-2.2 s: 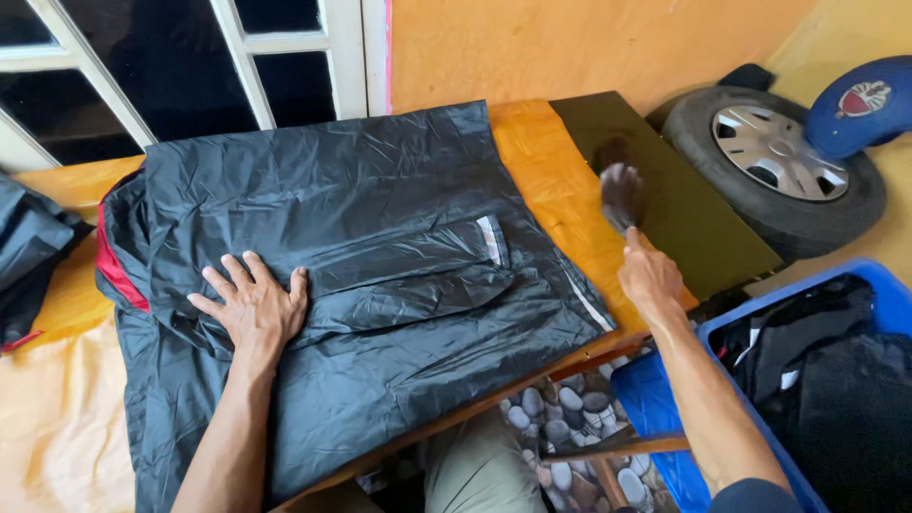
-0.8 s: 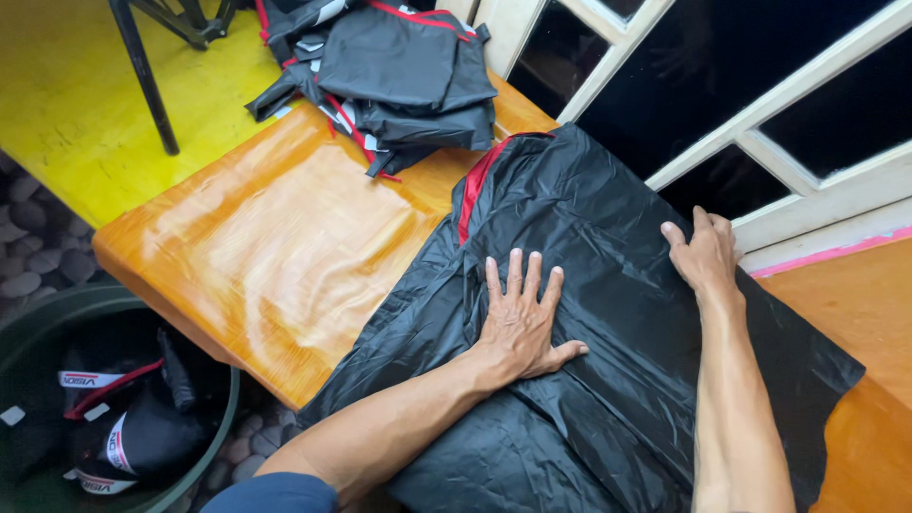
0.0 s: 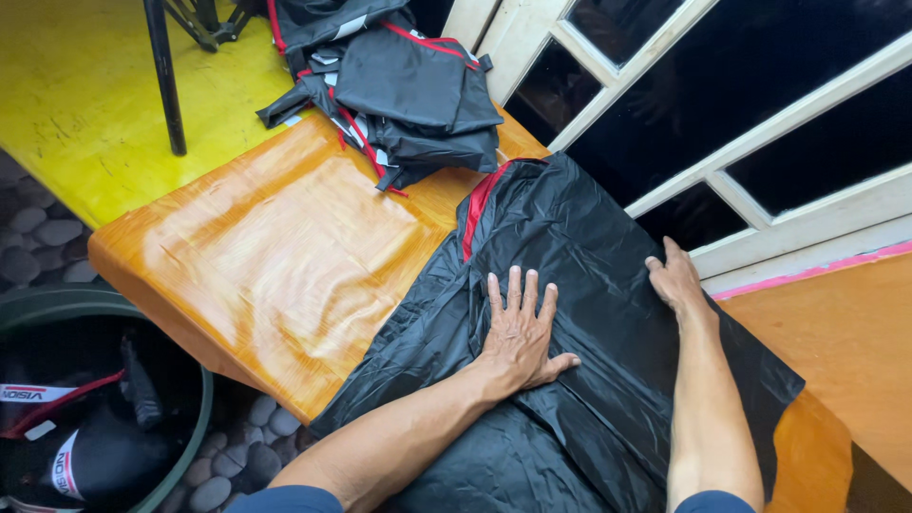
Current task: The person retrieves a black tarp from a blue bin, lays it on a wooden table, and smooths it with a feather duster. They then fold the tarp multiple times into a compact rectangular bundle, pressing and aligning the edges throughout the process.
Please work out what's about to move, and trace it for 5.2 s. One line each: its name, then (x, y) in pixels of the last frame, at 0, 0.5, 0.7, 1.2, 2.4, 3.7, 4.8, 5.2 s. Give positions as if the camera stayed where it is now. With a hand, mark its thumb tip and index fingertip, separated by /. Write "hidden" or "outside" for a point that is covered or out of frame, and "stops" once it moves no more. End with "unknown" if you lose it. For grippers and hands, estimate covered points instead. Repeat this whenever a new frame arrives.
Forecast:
black tarp-like raincoat with red collar: (563, 363) (571, 347) (582, 351) (609, 405) (595, 498) (614, 490) (600, 460) (604, 456)
left hand: (582, 373)/(555, 296) (579, 370)/(558, 288) (592, 373)/(569, 284) (574, 397)/(552, 376) (389, 399)/(398, 362) (421, 381)/(415, 307) (504, 230)/(486, 233) (498, 220)/(486, 226)
right hand: (645, 265)/(666, 243) (656, 277)/(671, 260) (679, 286)/(683, 284) (731, 376)/(766, 395) outside outside (530, 475)/(577, 418) (530, 479)/(577, 420)

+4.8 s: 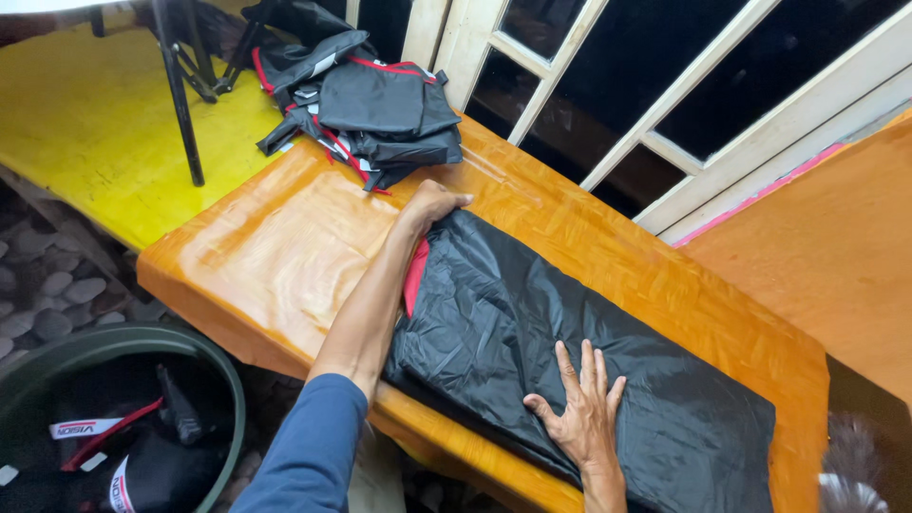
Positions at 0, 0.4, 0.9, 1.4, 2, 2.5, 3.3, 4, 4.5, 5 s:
black tarp-like raincoat with red collar: (577, 370) (580, 369) (578, 368) (578, 367) (578, 366) (588, 380) (604, 397) (600, 388) stops
left hand: (474, 206)/(459, 211) (467, 198)/(459, 205) (463, 197)/(449, 206) (465, 202)/(449, 205) (457, 213)/(428, 210) (451, 227)/(441, 228) (447, 250)/(411, 236) (420, 318)/(397, 298) (420, 344)/(412, 334) (404, 371)/(409, 360)
right hand: (528, 405)/(561, 352) (528, 407)/(561, 353) (528, 405)/(560, 352) (529, 406)/(561, 352) (528, 407)/(561, 352) (527, 406)/(559, 353) (522, 428)/(537, 377) stops

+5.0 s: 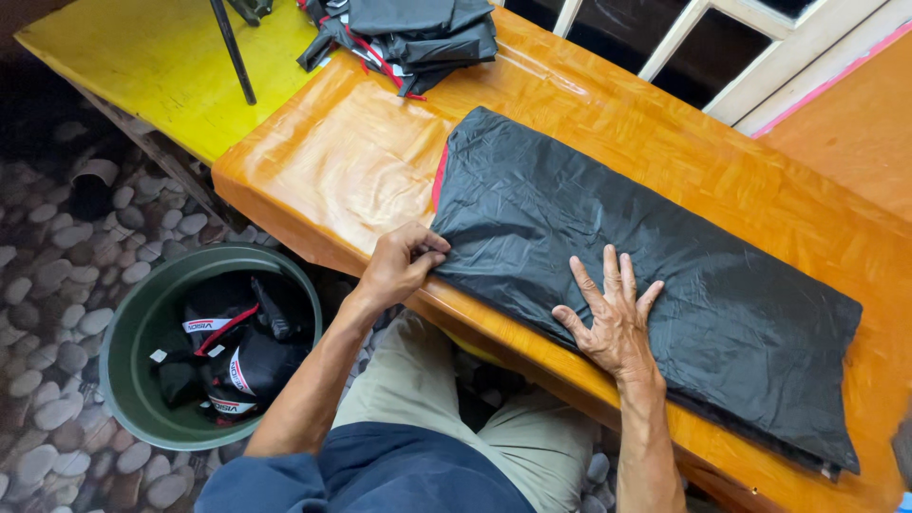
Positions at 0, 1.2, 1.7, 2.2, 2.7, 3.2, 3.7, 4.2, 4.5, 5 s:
black tarp-like raincoat with red collar: (644, 278) (644, 275) (640, 269) (640, 269) (626, 273) stops
left hand: (444, 264)/(449, 253) (434, 272)/(438, 261) (522, 264)/(534, 215) (538, 306)/(548, 240) (512, 305)/(528, 242) (511, 292)/(508, 252) (544, 307)/(557, 246) (550, 319)/(566, 249) (541, 317)/(560, 254) (555, 322)/(562, 253)
right hand: (556, 318)/(573, 270) (473, 310)/(476, 251) (482, 317)/(516, 251) (732, 360)/(775, 346) (726, 385)/(778, 378) (640, 314)/(701, 290) (697, 269)/(726, 257) (757, 277)/(808, 287) (532, 274)/(577, 227) (707, 362)/(762, 352)

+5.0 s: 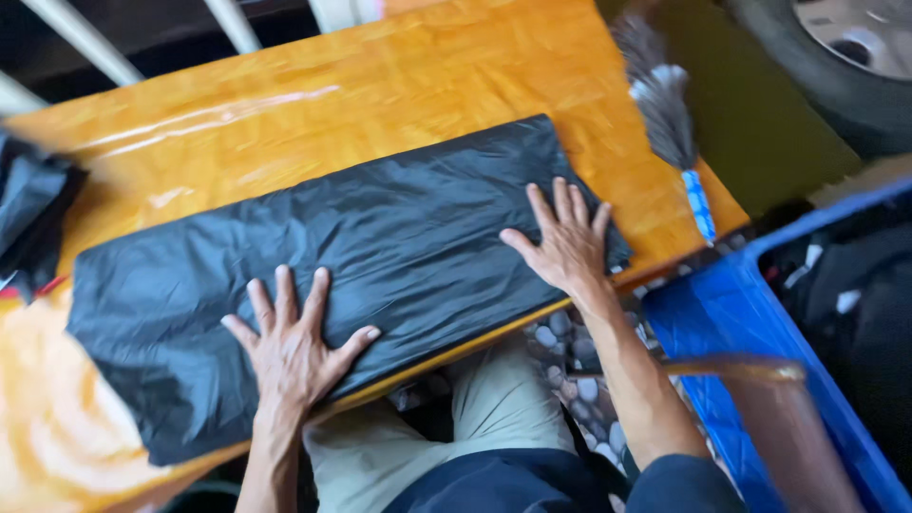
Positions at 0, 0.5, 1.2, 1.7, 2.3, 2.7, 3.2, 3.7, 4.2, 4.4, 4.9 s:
black tarp-like raincoat with red collar: (349, 278) (349, 278) (349, 278) (349, 278) (370, 239) (390, 264) (382, 277) (390, 266) (382, 270) (379, 263) (378, 263)
left hand: (376, 338)/(327, 278) (299, 324)/(228, 302) (327, 409)/(313, 376) (305, 415)/(309, 401) (97, 185)/(119, 193) (281, 195)/(289, 197) (294, 181)/(285, 195) (369, 158)/(359, 175) (364, 175)/(354, 181) stops
right hand: (508, 242)/(536, 194) (519, 242)/(547, 202) (477, 345)/(466, 316) (510, 319)/(467, 317) (523, 115)/(495, 82) (473, 171)/(460, 165) (456, 152)/(479, 158) (446, 149)/(472, 154) (345, 221)/(350, 169) (365, 229)/(375, 178) (529, 161)/(553, 137)

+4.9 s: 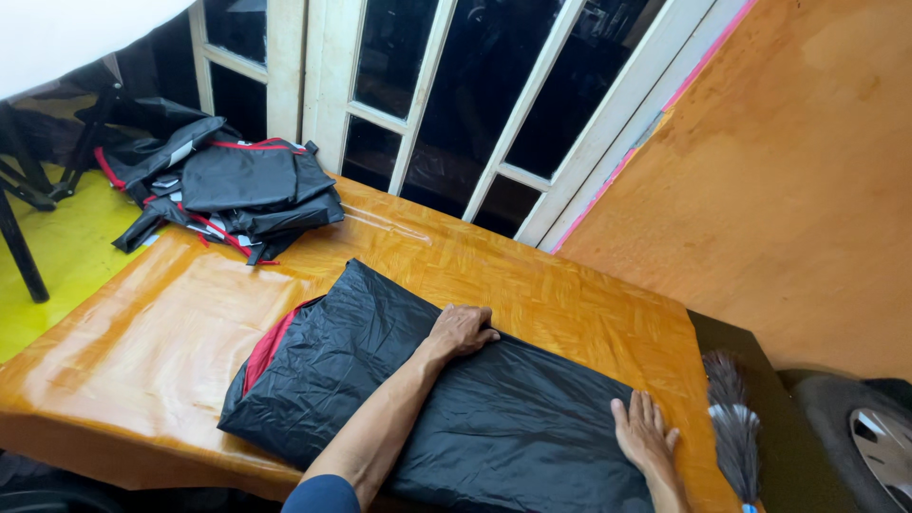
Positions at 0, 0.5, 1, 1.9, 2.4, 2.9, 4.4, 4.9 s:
black tarp-like raincoat with red collar: (456, 406) (448, 403) (439, 408) (464, 413) (472, 415) (474, 411) (435, 415) (464, 392)
left hand: (501, 341)/(487, 334) (502, 340)/(486, 337) (500, 340)/(486, 338) (492, 341)/(482, 327) (427, 331)/(397, 296) (373, 304)/(341, 268) (508, 502)/(510, 444) (520, 469)/(513, 415)
right hand: (617, 402)/(636, 396) (464, 453)/(489, 406) (651, 477)/(667, 462) (494, 335)/(498, 344) (500, 337)/(506, 347) (493, 334)/(500, 340) (503, 333)/(507, 340) (495, 313)/(499, 321)

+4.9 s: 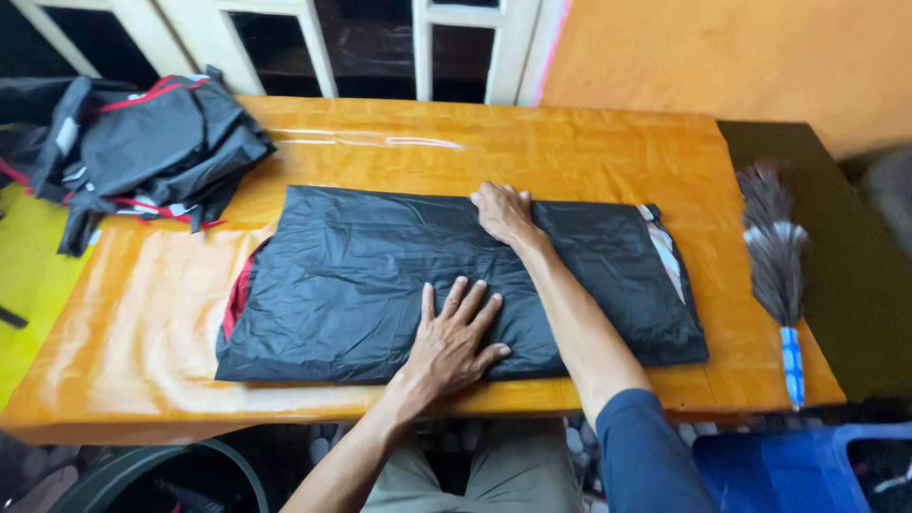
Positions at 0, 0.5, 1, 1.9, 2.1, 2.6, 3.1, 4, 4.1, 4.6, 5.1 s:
black tarp-like raincoat with red collar: (463, 289) (462, 282) (458, 285) (486, 324) (487, 331) (482, 333) (484, 331) (488, 334) (497, 335) (482, 331) (493, 342)
left hand: (513, 358)/(502, 306) (505, 339)/(488, 293) (502, 339)/(486, 296) (459, 378)/(485, 356) (462, 404)/(467, 376) (461, 395)/(459, 364) (457, 403)/(462, 370) (266, 318)/(275, 321) (238, 312)/(270, 326) (475, 389)/(481, 367) (481, 384)/(490, 371)
right hand: (469, 201)/(480, 208) (477, 215)/(474, 209) (489, 209)/(481, 205) (511, 360)/(493, 362) (511, 364)/(495, 364) (509, 367)/(497, 379) (502, 369)/(486, 376) (500, 381)/(480, 378) (504, 382)/(484, 378) (501, 370)/(483, 366) (507, 376)/(496, 369)

